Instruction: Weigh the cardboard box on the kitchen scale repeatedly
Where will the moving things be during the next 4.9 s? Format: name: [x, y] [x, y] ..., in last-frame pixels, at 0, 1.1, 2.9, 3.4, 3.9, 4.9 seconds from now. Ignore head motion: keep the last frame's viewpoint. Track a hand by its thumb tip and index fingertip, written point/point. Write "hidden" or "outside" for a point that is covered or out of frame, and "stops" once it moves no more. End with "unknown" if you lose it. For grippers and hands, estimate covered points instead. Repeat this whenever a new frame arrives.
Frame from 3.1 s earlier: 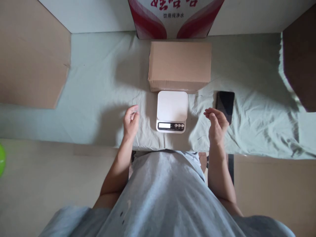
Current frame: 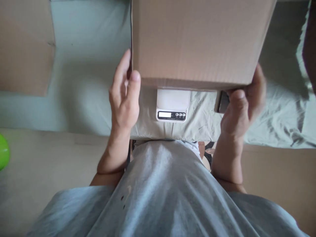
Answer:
small brown cardboard box: [197, 41] [184, 77] [191, 41] [185, 44] [185, 47] [197, 43]
left hand: [137, 73]/[135, 50] [114, 103]/[107, 96] [139, 53]/[140, 36] [142, 61]/[144, 46] [106, 72]/[103, 62] [138, 66]/[140, 47]
right hand: [240, 95]/[250, 61] [252, 115]/[251, 104] unknown

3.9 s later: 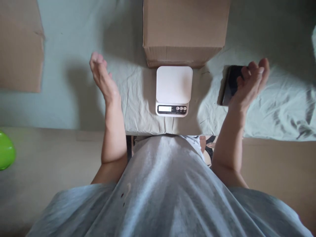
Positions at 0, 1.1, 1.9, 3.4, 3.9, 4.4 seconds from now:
small brown cardboard box: [185, 31] [199, 24] [188, 63] [189, 53] [185, 23] [183, 26]
left hand: [98, 65]/[94, 53] [130, 55]/[132, 32] [140, 104]/[144, 90] [130, 84]/[136, 68] [137, 40]/[134, 31] [130, 48]/[130, 43]

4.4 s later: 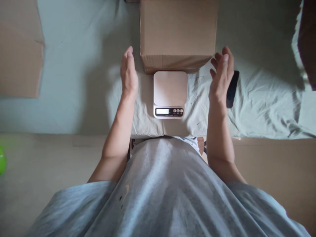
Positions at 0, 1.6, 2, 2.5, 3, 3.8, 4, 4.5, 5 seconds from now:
small brown cardboard box: [178, 34] [179, 35] [185, 17] [183, 64] [180, 70] [179, 71] [179, 71] [180, 65] [188, 19]
left hand: [130, 53]/[131, 49] [138, 57]/[142, 51] [133, 46]/[141, 39] [134, 96]/[139, 83] [134, 102]/[137, 90] [123, 98]/[127, 86] [129, 98]/[130, 86] [138, 91]/[135, 77] [146, 41]/[142, 33]

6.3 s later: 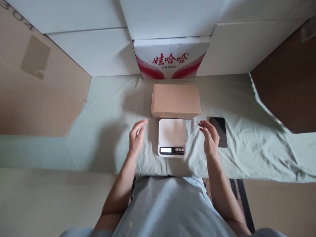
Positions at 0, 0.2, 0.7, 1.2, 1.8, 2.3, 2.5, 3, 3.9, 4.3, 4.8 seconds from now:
small brown cardboard box: [176, 101] [176, 101] [177, 96] [178, 121] [177, 125] [177, 125] [177, 125] [177, 124] [175, 100] stops
left hand: [144, 126]/[147, 123] [147, 116]/[147, 109] [152, 105]/[149, 99] [151, 135]/[146, 124] [150, 139]/[145, 127] [129, 134]/[129, 126] [132, 135]/[132, 126] [149, 137]/[147, 128] [153, 107]/[150, 103] [145, 108]/[143, 104] [140, 128]/[140, 124]
right hand: [205, 128]/[204, 122] [206, 117]/[206, 110] [202, 110]/[205, 99] [205, 139]/[208, 126] [206, 142]/[207, 130] [226, 143]/[223, 132] [224, 142]/[221, 131] [209, 142]/[207, 130] [198, 110]/[197, 102] [211, 115]/[207, 107] [219, 130]/[214, 123]

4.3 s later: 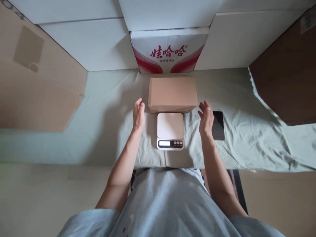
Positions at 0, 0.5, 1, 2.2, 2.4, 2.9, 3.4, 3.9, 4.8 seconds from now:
small brown cardboard box: [173, 94] [173, 94] [173, 94] [174, 117] [174, 118] [174, 117] [174, 117] [180, 88] [172, 94]
left hand: [143, 102]/[142, 99] [139, 122]/[139, 119] [146, 108]/[144, 103] [146, 131]/[145, 122] [146, 132]/[144, 122] [128, 131]/[128, 122] [141, 133]/[140, 123] [149, 107]/[147, 99] [146, 103]/[144, 99]
right hand: [209, 108]/[205, 101] [216, 123]/[211, 117] [205, 112]/[203, 105] [205, 140]/[202, 126] [205, 140]/[202, 127] [224, 136]/[217, 125] [210, 137]/[206, 126] [208, 113]/[210, 99] [200, 106]/[201, 99]

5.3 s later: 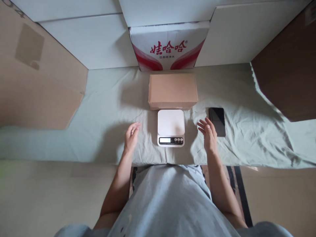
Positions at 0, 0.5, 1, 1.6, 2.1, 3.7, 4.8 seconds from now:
small brown cardboard box: [173, 91] [173, 91] [173, 90] [177, 108] [176, 115] [176, 115] [181, 85]
left hand: [139, 127]/[139, 123] [143, 116]/[143, 111] [146, 97]/[150, 95] [142, 122]/[146, 114] [143, 128]/[146, 120] [137, 128]/[139, 123] [149, 106]/[149, 98]
right hand: [207, 125]/[205, 119] [207, 117]/[204, 110] [199, 99]/[195, 93] [208, 126]/[206, 117] [207, 133]/[203, 123] [216, 130]/[211, 122] unknown

